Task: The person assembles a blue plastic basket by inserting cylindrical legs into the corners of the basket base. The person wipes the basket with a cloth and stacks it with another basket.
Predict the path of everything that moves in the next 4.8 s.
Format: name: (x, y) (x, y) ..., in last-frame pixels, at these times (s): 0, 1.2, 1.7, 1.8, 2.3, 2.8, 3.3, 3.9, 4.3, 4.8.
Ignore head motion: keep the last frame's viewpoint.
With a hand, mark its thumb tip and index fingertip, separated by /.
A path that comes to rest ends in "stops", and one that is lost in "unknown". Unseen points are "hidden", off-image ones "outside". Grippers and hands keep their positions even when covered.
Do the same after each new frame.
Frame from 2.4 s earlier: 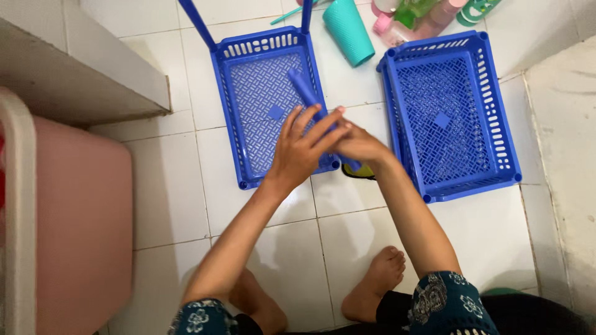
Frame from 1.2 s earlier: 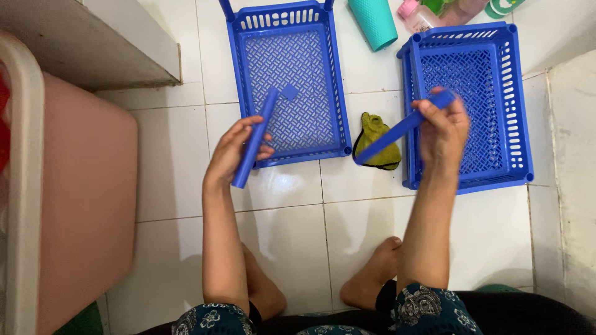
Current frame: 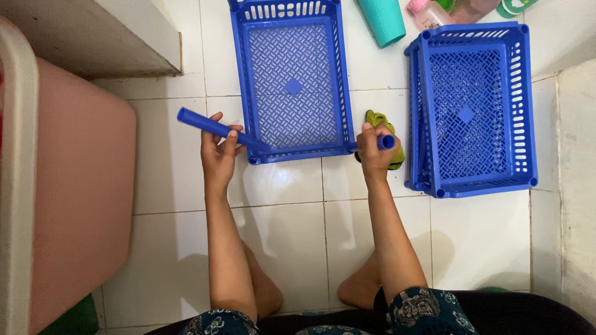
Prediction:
blue cylindrical leg: (223, 131) (247, 139) (226, 131) (226, 135) (230, 150) (247, 150) stops
blue cylindrical leg: (372, 143) (374, 145) (365, 146) (367, 143) (369, 132) stops
left hand: (233, 134)/(221, 118) (258, 140)/(253, 132) (225, 115)/(227, 124) (229, 119)/(230, 131) (242, 136)/(240, 154) (261, 138)/(253, 154) (255, 133)/(251, 147) (274, 163)/(234, 137) (257, 178)/(260, 176) (345, 186)/(341, 165)
right hand: (366, 125)/(374, 144) (361, 130)/(368, 150) (355, 136)/(363, 150) (358, 131)/(362, 146) (359, 116)/(364, 130) (359, 117)/(365, 133) (351, 119)/(355, 122) (374, 150)/(377, 135) (450, 138)/(463, 123) (499, 178)/(503, 185)

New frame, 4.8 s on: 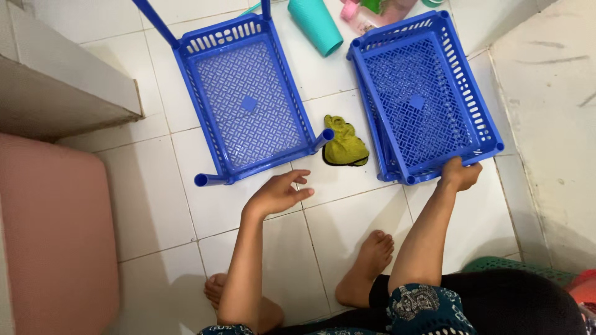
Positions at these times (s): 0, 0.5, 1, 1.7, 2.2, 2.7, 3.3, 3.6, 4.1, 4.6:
blue plastic basket base with legs: (249, 103) (241, 102) (203, 80) (207, 85) stops
blue perforated plastic basket: (422, 100) (428, 37) (300, 39) (245, 23) (227, 16) (263, 24) (290, 27) (296, 42) (290, 46) (288, 45)
blue cylindrical leg: (212, 180) (204, 177) (142, 145) (143, 152) stops
blue cylindrical leg: (321, 140) (312, 138) (258, 117) hidden hidden hidden hidden hidden hidden hidden
yellow-green and black cloth: (344, 143) (344, 143) (344, 143) (334, 141) (345, 132) (308, 118) (300, 124) (322, 106) (321, 100) (333, 118)
left hand: (313, 192)/(307, 173) (270, 162)/(275, 153) (243, 140)/(222, 117) (231, 76)/(199, 44) (247, 94)/(202, 60) (274, 89)/(242, 71) (288, 88)/(267, 72) (291, 106)/(272, 93) (296, 122)/(271, 104) (277, 113)/(247, 93)
right hand: (463, 155)/(469, 160) (455, 117)/(465, 114) (367, 102)/(373, 102) (334, 127)/(341, 120) (360, 118)/(358, 121) (301, 131)/(300, 126) (300, 107)/(300, 103) (324, 79)/(328, 81) (322, 81)/(346, 67) (352, 88)/(362, 85)

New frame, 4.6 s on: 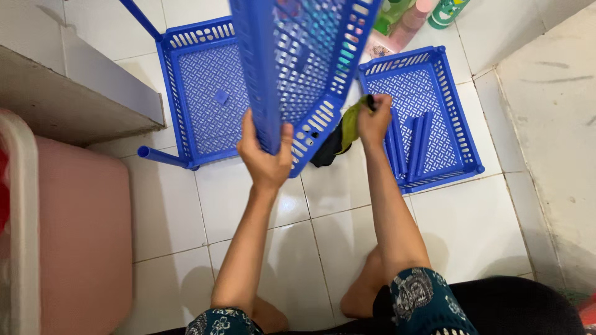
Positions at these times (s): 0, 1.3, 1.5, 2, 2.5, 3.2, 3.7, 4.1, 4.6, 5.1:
blue perforated plastic basket: (300, 61) (261, 69) (272, 73) (308, 78) (341, 83) (326, 92) (308, 86) (303, 87) (342, 86) (302, 79)
yellow-green and black cloth: (345, 130) (351, 166) (359, 159) (306, 83) (322, 93) (349, 92) (334, 135) (335, 153) (300, 97) (299, 144)
left hand: (288, 123)/(261, 104) (233, 113)/(227, 95) (234, 115)/(226, 95) (281, 126)/(256, 101) (301, 147)/(276, 109) (296, 158)/(275, 116) (285, 150)/(258, 111) (280, 141)/(251, 107) (280, 129)/(268, 101) (250, 117)/(241, 95)
right hand: (364, 102)/(373, 99) (358, 138)/(370, 152) (386, 127)/(379, 133) (321, 57)/(319, 54) (278, 43)/(273, 12) (366, 24)/outside (339, 118)/(344, 109) (336, 133)/(341, 134) (292, 32)/(293, 1) (287, 158)/(268, 149)

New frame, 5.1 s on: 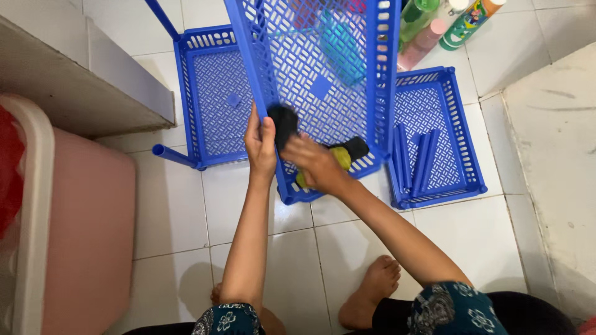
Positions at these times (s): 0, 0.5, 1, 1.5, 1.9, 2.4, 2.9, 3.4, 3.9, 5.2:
blue perforated plastic basket: (320, 86) (328, 86) (336, 88) (337, 98) (347, 78) (321, 79) (287, 61) (298, 50) (306, 55) (291, 33)
yellow-green and black cloth: (312, 149) (318, 154) (318, 112) (356, 69) (328, 57) (331, 92) (322, 129) (332, 121) (315, 131) (322, 100)
left hand: (268, 119)/(260, 98) (283, 118)/(266, 91) (285, 122)/(270, 96) (328, 125)/(295, 92) (343, 134)/(302, 94) (341, 57)/(325, 47) (258, 18)/(253, 21) outside (306, 68)/(262, 5) (293, 82)/(257, 64)
right hand: (300, 161)/(283, 152) (328, 142)/(319, 139) (305, 98)/(305, 63) (393, 49)/(396, 23) (325, 65)/(338, 42) (325, 96)/(331, 66) (302, 170)/(307, 149) (314, 170)/(306, 154) (309, 160)/(304, 144) (316, 135)/(316, 111)

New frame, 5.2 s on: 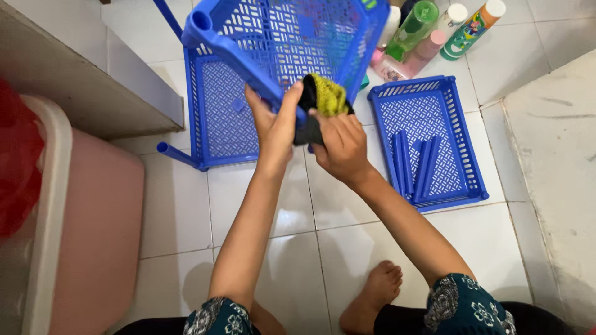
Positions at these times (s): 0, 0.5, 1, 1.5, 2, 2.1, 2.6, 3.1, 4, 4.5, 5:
blue perforated plastic basket: (293, 42) (261, 50) (248, 56) (285, 60) (309, 67) (310, 65) (322, 75) (319, 82) (279, 46) (291, 82) (299, 83)
yellow-green and black cloth: (321, 104) (385, 101) (428, 113) (344, 126) (375, 94) (383, 85) (404, 97) (388, 104) (395, 105) (421, 61) (419, 72)
left hand: (295, 87)/(261, 71) (258, 113)/(222, 91) (251, 119)/(209, 97) (289, 132)/(253, 108) (302, 165)/(299, 143) (300, 171)/(300, 150) (288, 177)/(280, 147) (273, 180)/(267, 157) (193, 86)/(188, 49) (202, 126)/(200, 74) (215, 141)/(209, 93)
right hand: (316, 137)/(316, 114) (494, 85)/(469, 58) (502, 108)/(480, 72) (329, 133)/(367, 113) (379, 73)/(413, 62) (389, 62)/(420, 53) (425, 49)/(428, 39) (406, 63)/(422, 44) (424, 92)/(425, 67) (446, 17)/outside (446, 16)/(447, 12)

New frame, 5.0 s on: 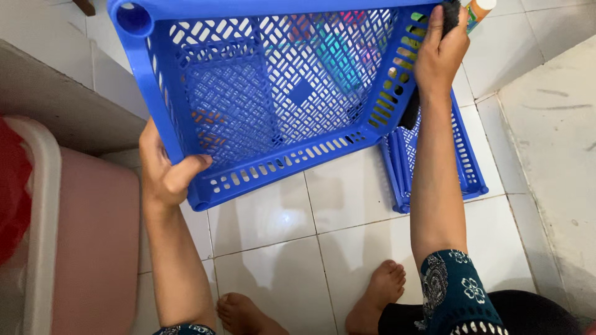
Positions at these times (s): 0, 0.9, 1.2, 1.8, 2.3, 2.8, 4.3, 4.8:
blue plastic basket base with legs: (228, 104) (228, 104) (228, 104) (228, 104) (228, 104) (228, 104) (265, 115) (260, 115)
blue perforated plastic basket: (291, 91) (289, 81) (287, 83) (255, 72) (221, 74) (208, 58) (328, 34) (325, 39)
blue cylindrical leg: (168, 168) (168, 168) (168, 168) (168, 168) (168, 168) (168, 168) (258, 144) (251, 151)
blue cylindrical leg: hidden hidden hidden hidden hidden (267, 151) (351, 127) (346, 143)
yellow-green and black cloth: (414, 74) (408, 116) (414, 115) (402, 126) (316, 188) stops
left hand: (203, 158)/(194, 106) (212, 161)/(199, 105) (212, 153)/(206, 119) (210, 148)/(212, 143) (230, 154)/(228, 140) (236, 134)/(215, 115) (283, 131)/(274, 127) (285, 139)/(269, 142)
right hand: (439, 13)/(439, 9) (423, 72)/(428, 70) (437, 75)/(433, 74) (453, 91)/(443, 84) (336, 121)/(335, 117) (291, 105)/(296, 73) (396, 52)/(381, 32) (393, 71)/(383, 51)

